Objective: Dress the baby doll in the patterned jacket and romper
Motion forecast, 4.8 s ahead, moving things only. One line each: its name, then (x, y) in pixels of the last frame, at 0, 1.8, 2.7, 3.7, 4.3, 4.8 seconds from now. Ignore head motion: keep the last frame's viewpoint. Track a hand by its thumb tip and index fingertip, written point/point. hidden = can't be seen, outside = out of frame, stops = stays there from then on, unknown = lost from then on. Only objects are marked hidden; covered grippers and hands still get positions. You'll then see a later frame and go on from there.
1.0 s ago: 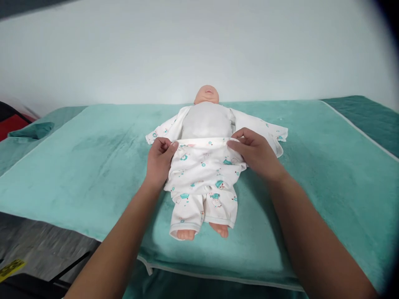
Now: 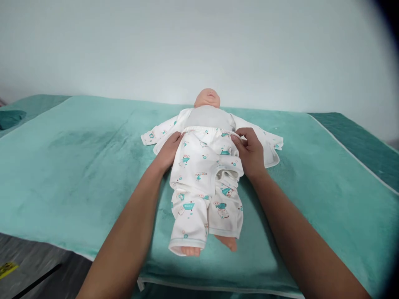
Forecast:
white patterned romper pants: (208, 179) (208, 177) (209, 178) (209, 174) (210, 172) (209, 169)
left hand: (187, 135)/(183, 144) (184, 131)/(192, 134) (179, 126)/(188, 126) (185, 112)/(187, 118) (189, 109)/(187, 115) unknown
right hand: (232, 137)/(234, 139) (224, 149)/(230, 145) (225, 139)/(230, 134) (225, 120)/(231, 123) (223, 113)/(225, 118) (226, 121)/(220, 117)

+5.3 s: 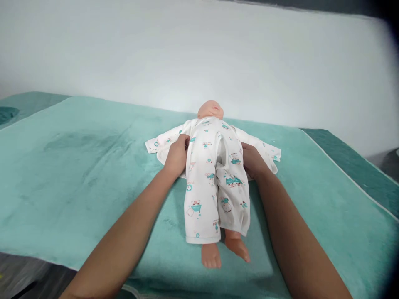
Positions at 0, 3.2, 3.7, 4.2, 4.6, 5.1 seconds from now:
baby doll: (211, 133) (213, 127) (212, 131) (211, 132) (212, 136) (216, 154)
white patterned romper pants: (216, 176) (219, 180) (225, 185) (219, 176) (215, 176) (219, 188)
left hand: (190, 147)/(192, 143) (204, 144)/(206, 141) (204, 147)/(206, 143) (202, 145)/(204, 143) (195, 152)/(196, 139) (206, 220)/(210, 213)

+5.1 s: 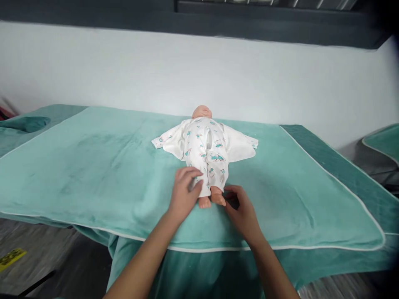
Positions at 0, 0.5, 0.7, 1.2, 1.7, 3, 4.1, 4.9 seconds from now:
white patterned romper pants: (207, 158) (209, 159) (210, 165) (208, 167) (209, 164) stops
left hand: (199, 179)/(202, 174) (211, 188)/(215, 191) (216, 201)/(220, 203) (209, 204)/(213, 199) (220, 170)/(217, 158) (209, 204)/(206, 190) (190, 162)/(192, 153) (191, 163)/(190, 161)
right hand: (223, 200)/(224, 191) (228, 192)/(226, 191) (240, 200)/(239, 198) (243, 200)/(242, 202) (238, 195)/(236, 197) (229, 162)/(228, 156) (218, 166)/(215, 164) (215, 171)/(212, 168)

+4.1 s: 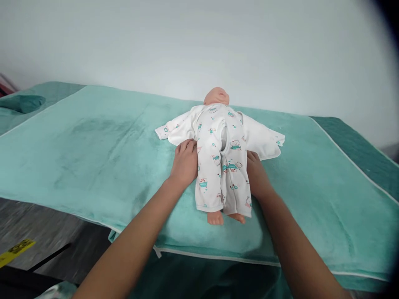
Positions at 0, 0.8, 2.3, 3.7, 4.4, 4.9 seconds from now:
white patterned romper pants: (222, 162) (221, 164) (216, 174) stops
white patterned jacket: (251, 135) (251, 135) (219, 132) (217, 133) (216, 137) (217, 137)
left hand: (199, 159)/(202, 148) (200, 160)/(199, 157) (172, 148)/(168, 142) (212, 129)/(219, 128) (214, 95)/(213, 99) (219, 98)/(219, 101)
right hand: (234, 166)/(230, 162) (230, 172)/(226, 167) (241, 159)/(241, 161) (228, 111)/(226, 108) (225, 104)/(226, 112) (223, 98)/(221, 102)

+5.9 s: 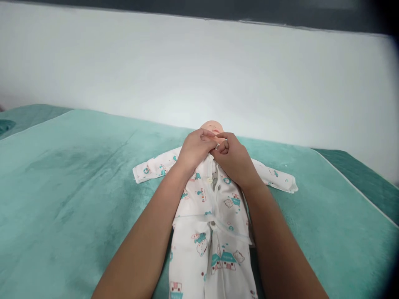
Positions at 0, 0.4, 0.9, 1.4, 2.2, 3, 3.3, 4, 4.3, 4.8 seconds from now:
left hand: (215, 145)/(215, 138) (206, 146)/(217, 144) (203, 149)/(205, 157) (214, 160)/(209, 164) (216, 159)/(214, 163) (217, 160)/(213, 162) (220, 160)/(216, 161) (212, 167)/(213, 171) (210, 187)/(211, 189) (212, 185)/(212, 187)
right hand: (214, 151)/(215, 138) (212, 157)/(218, 148) (219, 164)/(219, 166) (218, 162)/(220, 158) (221, 159)/(224, 156) (221, 161)/(223, 157) (216, 170)/(220, 159) (221, 166)/(232, 180) (211, 194)/(227, 206) (215, 189)/(227, 200)

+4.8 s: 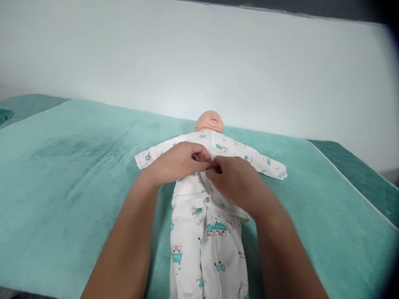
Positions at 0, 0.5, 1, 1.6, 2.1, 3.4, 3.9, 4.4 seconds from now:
left hand: (209, 166)/(208, 169) (218, 167)/(216, 168) (220, 165)/(214, 162) (216, 166)/(215, 164) (211, 170)/(215, 165) (212, 174)/(205, 185) (198, 201)/(198, 210) (149, 110)/(148, 139)
right hand: (212, 171)/(221, 179) (218, 163)/(224, 172) (215, 162)/(222, 174) (214, 174)/(216, 172) (212, 178)/(217, 171) unknown

